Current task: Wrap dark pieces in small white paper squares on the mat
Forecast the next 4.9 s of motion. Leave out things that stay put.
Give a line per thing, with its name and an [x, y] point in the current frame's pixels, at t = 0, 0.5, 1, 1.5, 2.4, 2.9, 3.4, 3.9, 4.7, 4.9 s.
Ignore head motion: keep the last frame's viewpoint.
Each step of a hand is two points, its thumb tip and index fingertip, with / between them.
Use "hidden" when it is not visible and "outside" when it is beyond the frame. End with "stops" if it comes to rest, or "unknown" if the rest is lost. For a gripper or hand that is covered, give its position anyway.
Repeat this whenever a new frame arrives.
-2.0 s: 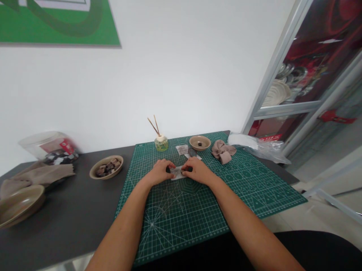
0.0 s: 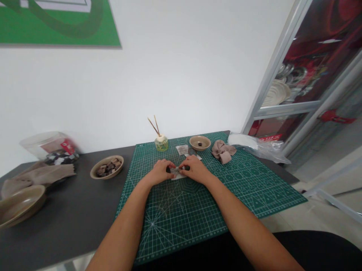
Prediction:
right hand: [182, 172]/[181, 170] [183, 172]/[183, 170] [181, 173]/[180, 171] [182, 171]/[181, 169] [184, 171]/[184, 172] [183, 166]/[177, 160] [177, 164]/[171, 162] [182, 168]/[179, 167] [184, 172]/[181, 171] [186, 165]/[183, 163]

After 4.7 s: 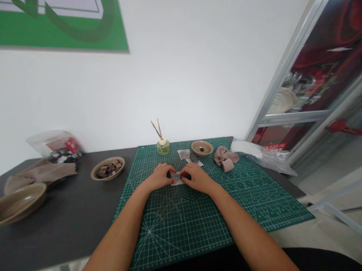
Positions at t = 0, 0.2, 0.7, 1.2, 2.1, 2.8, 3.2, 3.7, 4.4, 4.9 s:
white paper packet with dark filling: [176, 178] [179, 177] [178, 172] [167, 163] [162, 163] stops
white paper packet with dark filling: [193, 158] [193, 158] [193, 158] [190, 158] [179, 172] [174, 166] [171, 159] [177, 161] stops
white paper packet with dark filling: [200, 163] [200, 163] [200, 163] [200, 163] [200, 163] [191, 162] [177, 174] [175, 182] [179, 182] [180, 182]
left hand: [173, 180]/[175, 174] [176, 183]/[177, 172] [176, 178]/[175, 168] [166, 167]/[162, 159] [165, 167]/[173, 162] [168, 166]/[170, 161] [166, 160]/[165, 160] [173, 174]/[177, 165] [178, 180]/[179, 174] [179, 182]/[181, 173]
right hand: [184, 178]/[182, 176] [188, 170]/[184, 168] [191, 166]/[189, 163] [189, 163]/[190, 162] [186, 167]/[184, 167] [194, 166]/[193, 165] [183, 179]/[180, 176] [184, 172]/[182, 170] [185, 175]/[183, 174] [186, 177]/[183, 176]

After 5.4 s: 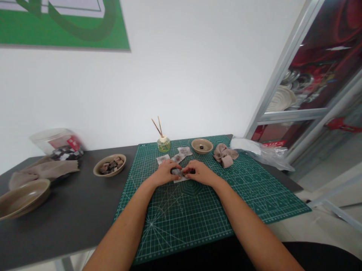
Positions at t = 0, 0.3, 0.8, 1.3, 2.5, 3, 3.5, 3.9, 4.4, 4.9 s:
white paper packet with dark filling: [179, 175] [180, 175] [180, 175] [181, 175] [180, 174] [180, 187] stops
left hand: [179, 178]/[182, 170] [179, 179]/[181, 170] [179, 179]/[181, 170] [179, 180]/[181, 170] [179, 179]/[181, 169] [180, 190]/[181, 181] [182, 190]/[180, 179] [182, 191]/[180, 179] stops
right hand: [188, 175]/[183, 173] [188, 176]/[183, 174] [188, 174]/[184, 172] [188, 174]/[184, 173] [187, 175]/[183, 174] [186, 185]/[183, 184] [189, 182]/[186, 182] [190, 182]/[187, 183] [190, 183]/[190, 185] [189, 182]/[187, 183]

